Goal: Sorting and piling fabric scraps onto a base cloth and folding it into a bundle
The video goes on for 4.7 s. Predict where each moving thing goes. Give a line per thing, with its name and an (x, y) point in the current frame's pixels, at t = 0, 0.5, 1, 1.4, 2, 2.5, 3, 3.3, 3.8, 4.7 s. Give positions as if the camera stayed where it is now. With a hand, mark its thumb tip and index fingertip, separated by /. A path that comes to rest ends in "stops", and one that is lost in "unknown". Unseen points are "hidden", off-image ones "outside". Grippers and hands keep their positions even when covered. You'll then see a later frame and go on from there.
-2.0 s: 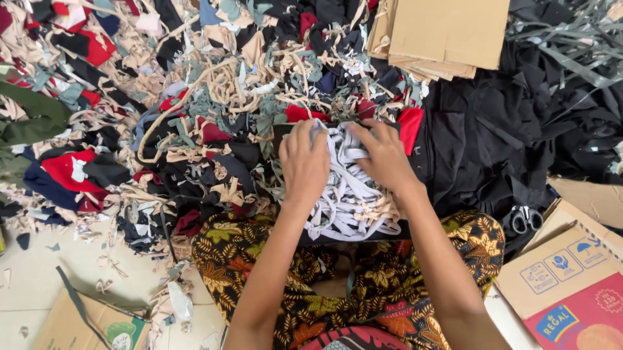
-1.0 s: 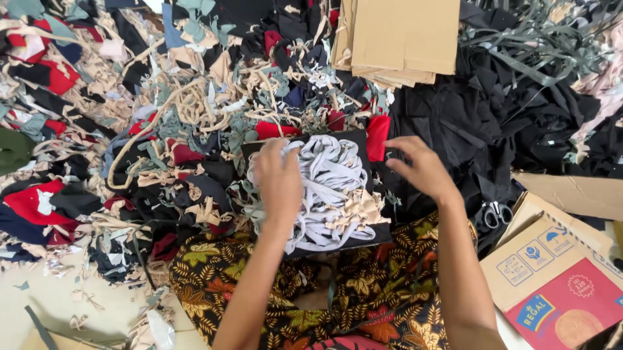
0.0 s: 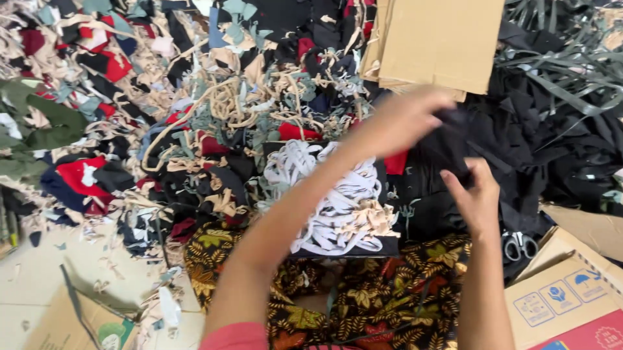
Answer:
black fabric strip: (451, 141) (317, 156) (323, 153) (344, 151) (335, 153) (318, 107) (326, 145) (327, 153) (318, 158) (318, 158)
left hand: (436, 122)/(449, 107) (259, 154)/(262, 156) (265, 162)/(270, 162) (316, 174)/(320, 146) (298, 173)/(295, 162) (301, 143)/(299, 131) (267, 138)/(266, 132) (271, 144)/(265, 131) (276, 148)/(271, 130) (493, 167)/(488, 168)
right hand: (444, 173)/(457, 168) (384, 167)/(379, 165) (393, 155)/(383, 156) (393, 170)/(381, 163) (384, 158)/(381, 156) (356, 93)/(351, 91) (403, 126)/(400, 121) (392, 145)/(393, 136) (443, 164)/(454, 158) (497, 200)/(533, 167)

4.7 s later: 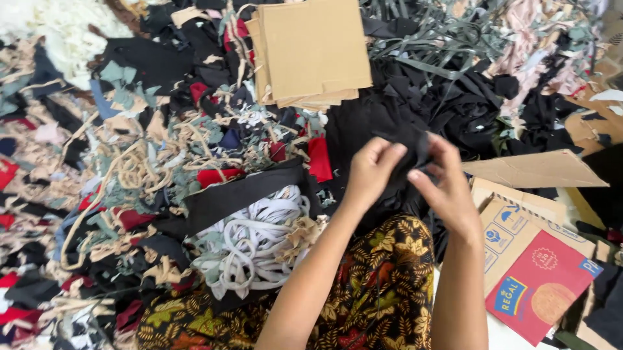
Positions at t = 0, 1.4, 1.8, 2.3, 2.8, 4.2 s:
black fabric strip: (409, 154) (243, 227) (242, 219) (219, 232) stops
black fabric strip: hidden hidden hidden (244, 250) (269, 240) (264, 233)
left hand: (398, 146)/(396, 149) (208, 231)/(201, 243) (210, 228)/(202, 236) (234, 246)/(227, 224) (217, 257)/(216, 252) (215, 241)/(195, 239)
right hand: (408, 176)/(424, 137) (293, 188)/(293, 177) (293, 184)/(294, 170) (257, 224)/(249, 215) (312, 207)/(310, 207) (308, 204)/(312, 195)

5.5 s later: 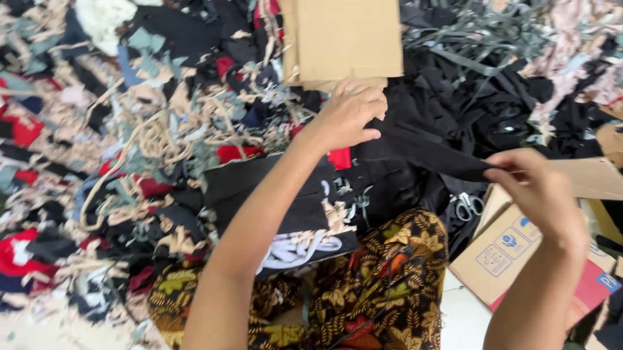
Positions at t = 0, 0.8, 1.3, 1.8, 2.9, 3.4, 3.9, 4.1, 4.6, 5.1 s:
wide black fabric strip: (428, 151) (428, 166) (274, 262) (282, 247) stops
left hand: (374, 135)/(376, 122) (369, 131)/(374, 125) (206, 246)/(205, 248) (222, 238)/(206, 232) (277, 207)/(258, 178) (283, 209)/(267, 179) (278, 206)/(258, 177) (273, 203)/(251, 177) (267, 196)/(245, 173) (266, 200)/(246, 177)

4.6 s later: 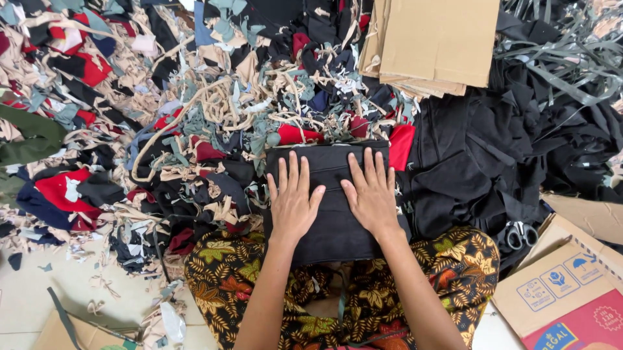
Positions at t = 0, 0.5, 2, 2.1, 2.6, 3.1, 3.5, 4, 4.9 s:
plain cardboard square: (439, 34) (439, 34) (343, 197) (334, 205) (330, 210) (335, 207) (335, 206) (326, 199) (327, 202)
left hand: (322, 186)/(304, 158) (322, 189)/(306, 162) (276, 246)/(277, 226) (274, 251)/(273, 233) (317, 206)/(312, 180) (349, 203)/(345, 174) (351, 206)/(346, 172) (336, 200)/(338, 168) (334, 201)/(338, 168)
right hand: (343, 181)/(350, 155) (345, 186)/(350, 160) (405, 220)/(403, 207) (394, 226)/(393, 214) (365, 205)/(371, 172) (388, 181)/(397, 156) (354, 190)/(352, 166) (341, 186)/(341, 162) (343, 186)/(344, 162)

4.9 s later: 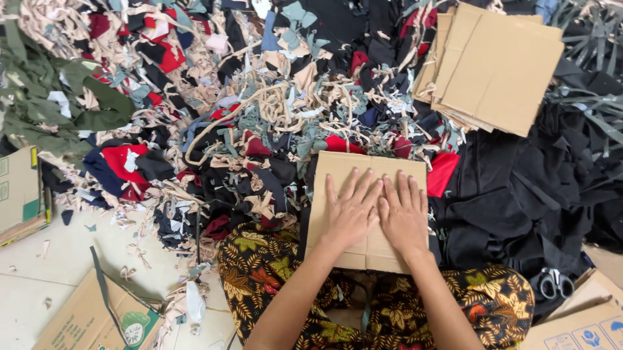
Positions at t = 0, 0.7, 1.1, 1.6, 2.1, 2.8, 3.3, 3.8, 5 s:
plain cardboard square: (368, 212) (371, 213) (383, 225) stops
wide black fabric strip: hidden hidden hidden (551, 226) outside (380, 177) (392, 184) stops
long black fabric strip: hidden hidden hidden hidden hidden hidden hidden (527, 234) (474, 177)
left hand: (373, 212)/(381, 182) (375, 214)/(381, 186) (404, 221)/(412, 195) (527, 225)/(524, 209) (444, 233)/(445, 205) (302, 156)/(295, 153) (323, 182)/(314, 162) (520, 231)/(545, 216) (424, 134)/(427, 127)
right hand: (381, 200)/(385, 178) (448, 196)/(447, 179) (505, 217)/(523, 207) (559, 223)/(569, 218) outside (440, 185)/(448, 172) (510, 220)/(520, 212) (523, 235)/(528, 233) (526, 181)/(544, 181)

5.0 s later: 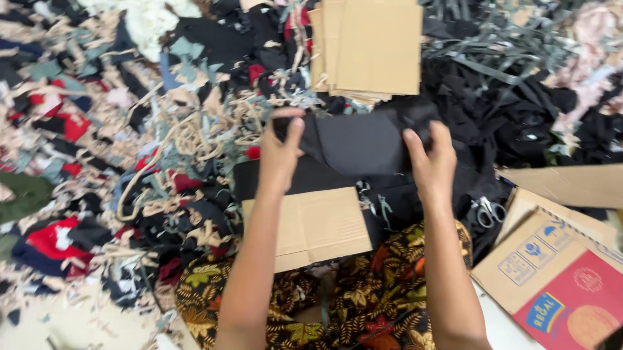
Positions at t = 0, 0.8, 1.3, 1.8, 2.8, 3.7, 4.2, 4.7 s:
long black fabric strip: (360, 142) (271, 115) (235, 112) (290, 210) (307, 236) (301, 215) (297, 214) (270, 226)
left hand: (299, 119)/(300, 113) (220, 125)/(217, 123) (222, 126)/(276, 126) (253, 198)/(248, 189) (233, 208)/(261, 187) (249, 216)/(240, 210) (246, 209)/(235, 210) (395, 304)/(392, 294)
right hand: (408, 131)/(422, 126) (317, 93)/(319, 86) (281, 118)/(262, 121) (374, 235)/(361, 235) (488, 224)/(476, 215) (358, 193)/(361, 189) (357, 194)/(365, 190) (387, 245)/(368, 224)

